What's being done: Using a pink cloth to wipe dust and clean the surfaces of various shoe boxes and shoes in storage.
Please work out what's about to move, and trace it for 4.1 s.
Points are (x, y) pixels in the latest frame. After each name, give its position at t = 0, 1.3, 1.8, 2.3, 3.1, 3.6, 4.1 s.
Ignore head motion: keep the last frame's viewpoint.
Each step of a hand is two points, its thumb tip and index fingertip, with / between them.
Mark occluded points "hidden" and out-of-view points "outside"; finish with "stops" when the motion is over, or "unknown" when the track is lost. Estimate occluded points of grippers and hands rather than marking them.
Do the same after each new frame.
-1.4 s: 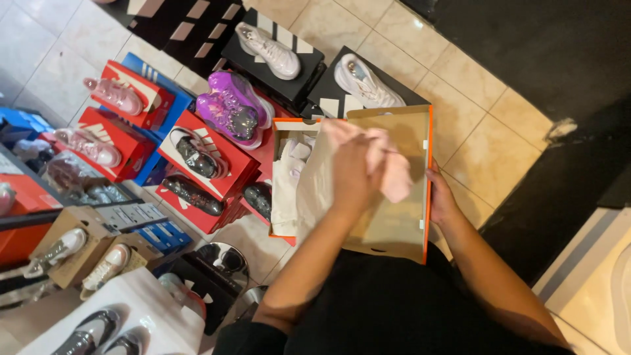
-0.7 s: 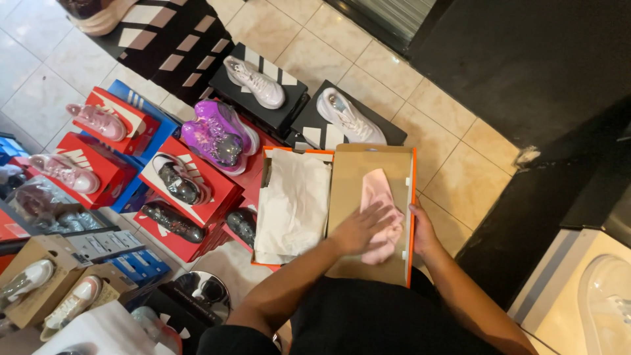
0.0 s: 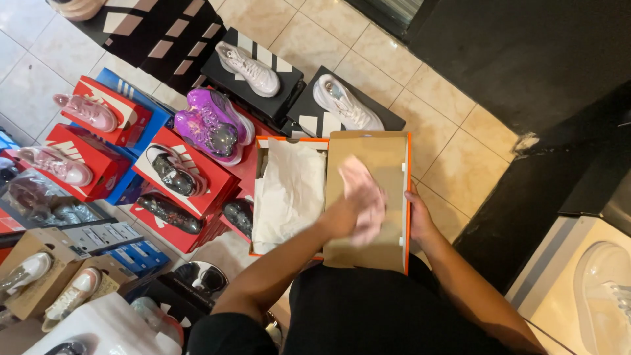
pink cloth: (363, 199) (334, 179) (341, 182) (354, 174) (282, 282) (291, 266) outside
orange Nike shoe box: (330, 200) (330, 200) (331, 198) (320, 200) (285, 197) (281, 201) (298, 301)
left hand: (370, 221)/(376, 199) (353, 196)/(341, 167) (349, 182)/(357, 182) (350, 196)/(354, 169) (277, 266)/(280, 262) (276, 254)/(282, 253) outside/(330, 352)
right hand: (406, 191)/(405, 174) (406, 187)/(405, 172) (408, 189)/(407, 175) (389, 186)/(390, 166) (302, 146)/(303, 124) (284, 179)/(281, 158) (291, 259)/(276, 251)

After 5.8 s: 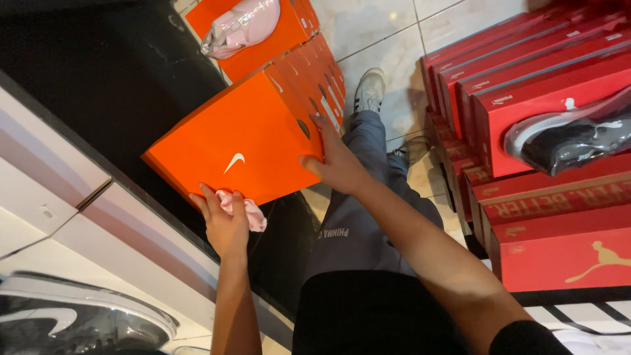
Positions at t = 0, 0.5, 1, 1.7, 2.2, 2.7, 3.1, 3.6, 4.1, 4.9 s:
pink cloth: (244, 210) (245, 210) (246, 211) (524, 209) (542, 234) (597, 246) outside outside outside outside
plastic-wrapped black sneaker with orange stripe: (577, 138) (577, 138) (577, 138) (577, 138) (621, 110) (618, 182) (591, 257) (600, 293) (587, 297) outside
left hand: (236, 194)/(203, 185) (238, 194)/(204, 186) (239, 197)/(204, 187) (502, 205)/(494, 165) (586, 261)/(576, 214) outside outside outside outside unknown
right hand: (301, 160)/(311, 114) (300, 159)/(314, 113) (304, 159)/(317, 113) (515, 268)/(530, 203) (550, 262)/(547, 236) (579, 275)/(573, 256) outside outside outside outside

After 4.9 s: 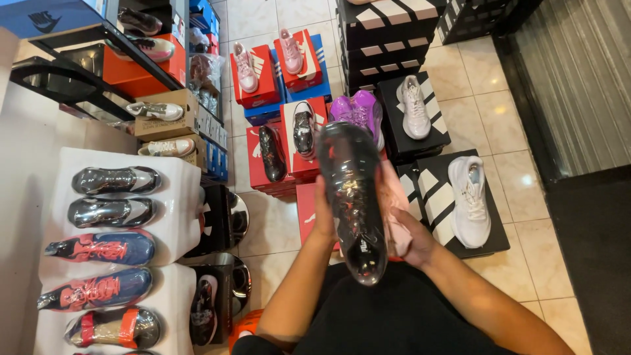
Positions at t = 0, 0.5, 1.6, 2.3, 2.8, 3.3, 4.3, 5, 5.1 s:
pink cloth: (394, 209) (378, 227) (404, 220) (414, 195) (390, 220) (442, 219) (406, 218) (461, 231) (461, 229)
plastic-wrapped black sneaker with orange stripe: (355, 202) (358, 206) (346, 190) (387, 211) (352, 181) (404, 196) (395, 210) (434, 186) (435, 183)
left hand: (318, 169)/(345, 162) (341, 201)/(346, 178) (324, 184)/(353, 168) (381, 224)/(375, 174) (347, 190)/(332, 153) (405, 224)/(385, 164) (401, 228)/(382, 191) (452, 204)/(436, 176) (454, 202)/(439, 176)
right hand: (385, 199)/(371, 205) (364, 248)/(390, 204) (398, 237)/(396, 198) (407, 202)/(427, 163) (381, 237)/(387, 194) (430, 191)/(393, 189) (403, 225)/(409, 194) (456, 227)/(459, 217) (457, 224)/(458, 216)

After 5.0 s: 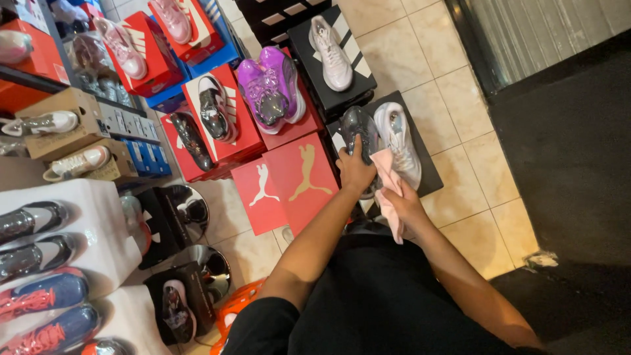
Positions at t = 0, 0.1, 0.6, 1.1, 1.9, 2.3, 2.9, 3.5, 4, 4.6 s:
pink cloth: (389, 189) (390, 187) (395, 168) (314, 209) (241, 176) (212, 184) (304, 165) (293, 205) (271, 183) (267, 178)
red Puma shoe box with white logo: (260, 193) (260, 193) (260, 193) (269, 191) (259, 205) (222, 227) (292, 195) (300, 192) (309, 191) (303, 188)
left hand: (377, 162)/(358, 135) (380, 159)/(361, 134) (332, 173)/(324, 162) (263, 218)/(257, 217) (248, 222)/(258, 223) (201, 246)/(212, 248) (249, 197)/(252, 203) (248, 203)/(242, 199) (271, 204)/(255, 201) (273, 202)/(248, 208)
right hand: (383, 187)/(387, 174) (383, 184)/(386, 172) (386, 177)/(390, 162) (300, 213)/(308, 201) (239, 186)/(243, 175) (217, 194)/(217, 176) (300, 187)/(312, 153) (284, 229)/(268, 216) (259, 198)/(257, 191) (258, 182)/(271, 180)

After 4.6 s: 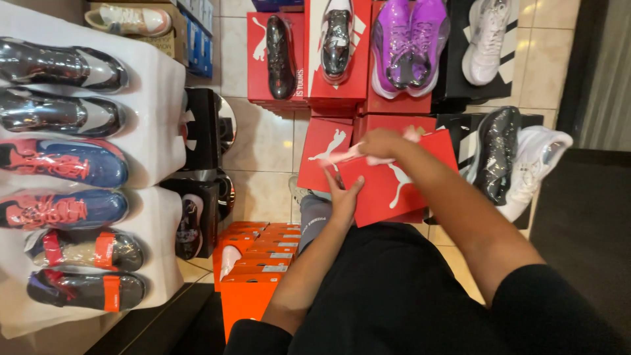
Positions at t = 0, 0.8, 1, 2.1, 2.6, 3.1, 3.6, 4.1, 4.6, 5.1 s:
pink cloth: (367, 150) (419, 163) (393, 167) (449, 204) (384, 244) (345, 200) (340, 183) (341, 182) (375, 209) (459, 216)
red Puma shoe box with white logo: (397, 177) (400, 183) (402, 182) (410, 183) (412, 176) (407, 188) (404, 182) (407, 181) (429, 198) (434, 210)
left hand: (365, 179)/(325, 170) (352, 173)/(337, 161) (347, 172)/(333, 161) (359, 173)/(339, 161) (361, 177)/(338, 161) (344, 197)/(331, 182) (337, 174)/(324, 165) (345, 159)/(340, 151) (382, 207)/(390, 198) (478, 237)/(491, 213)
right hand: (358, 151)/(365, 152) (409, 182)/(399, 167) (380, 183)/(373, 169) (452, 201)/(445, 192) (386, 230)/(372, 229) (408, 196)/(433, 162) (413, 194)/(447, 144) (416, 192)/(455, 145) (499, 219)/(506, 203) (502, 249)/(487, 230)

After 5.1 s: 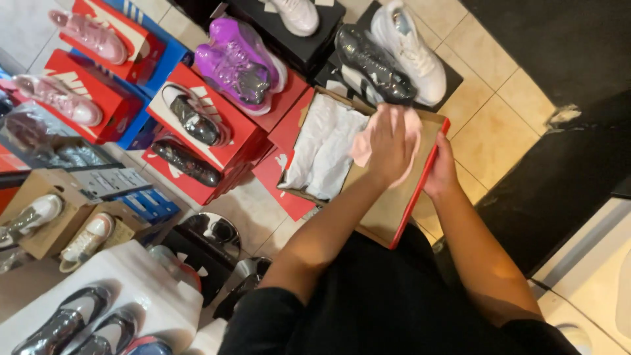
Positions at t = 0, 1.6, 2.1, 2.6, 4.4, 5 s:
pink cloth: (387, 141) (396, 139) (308, 161) (328, 221) (406, 232) (407, 238)
red Puma shoe box with white logo: (360, 163) (364, 162) (366, 156) (331, 145) (380, 218) (374, 234)
left hand: (417, 140)/(405, 114) (395, 144)/(410, 130) (304, 174)/(298, 160) (321, 205)/(323, 198) (415, 229)/(410, 225) (403, 239)/(405, 232)
right hand: (441, 130)/(420, 126) (451, 125)/(426, 126) (445, 109)/(423, 98) (340, 117)/(333, 83) (378, 208)/(365, 199) (367, 225)/(354, 223)

